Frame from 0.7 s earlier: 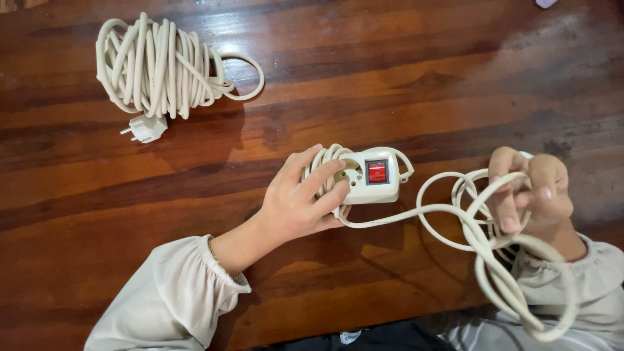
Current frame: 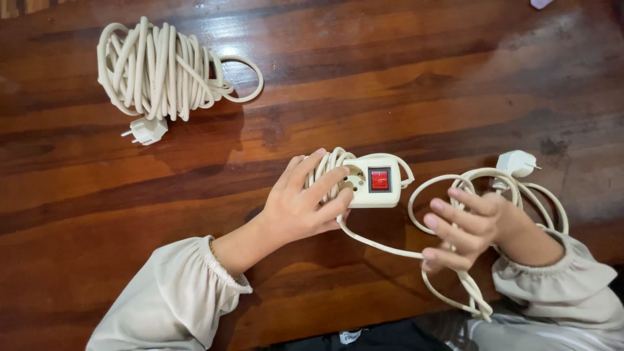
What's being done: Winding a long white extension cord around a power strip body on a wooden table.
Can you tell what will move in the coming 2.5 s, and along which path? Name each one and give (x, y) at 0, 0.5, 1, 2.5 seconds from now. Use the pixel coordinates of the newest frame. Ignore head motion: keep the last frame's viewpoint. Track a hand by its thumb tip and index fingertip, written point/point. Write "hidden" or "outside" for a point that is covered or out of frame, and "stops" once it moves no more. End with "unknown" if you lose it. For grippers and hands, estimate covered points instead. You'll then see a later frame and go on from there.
long white power strip cord: (463, 229) (495, 180) (490, 176) (479, 173)
right hand: (418, 252)/(431, 242) (464, 165)/(454, 174) (455, 161)/(445, 159) (482, 163)/(481, 153)

